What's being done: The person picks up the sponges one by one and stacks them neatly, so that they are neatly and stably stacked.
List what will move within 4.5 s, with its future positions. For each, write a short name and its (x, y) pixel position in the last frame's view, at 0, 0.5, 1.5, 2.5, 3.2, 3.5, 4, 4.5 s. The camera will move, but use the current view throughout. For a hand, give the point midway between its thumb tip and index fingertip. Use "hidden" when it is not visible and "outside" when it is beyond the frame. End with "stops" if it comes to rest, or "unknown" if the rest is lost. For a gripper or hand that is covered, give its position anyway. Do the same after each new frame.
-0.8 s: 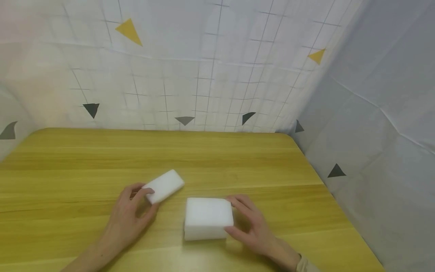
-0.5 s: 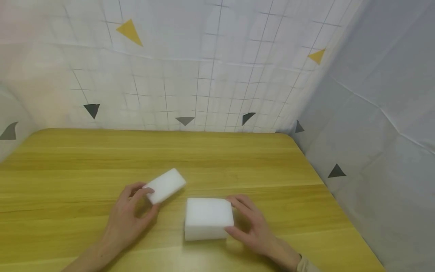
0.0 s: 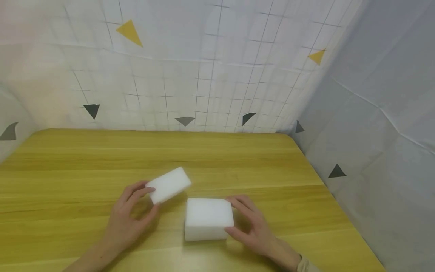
white rectangular sponge: (169, 185) (170, 183) (176, 188) (192, 197) (206, 204) (210, 207) stops
left hand: (161, 199) (155, 195) (160, 200) (175, 207) (189, 212) (192, 214) stops

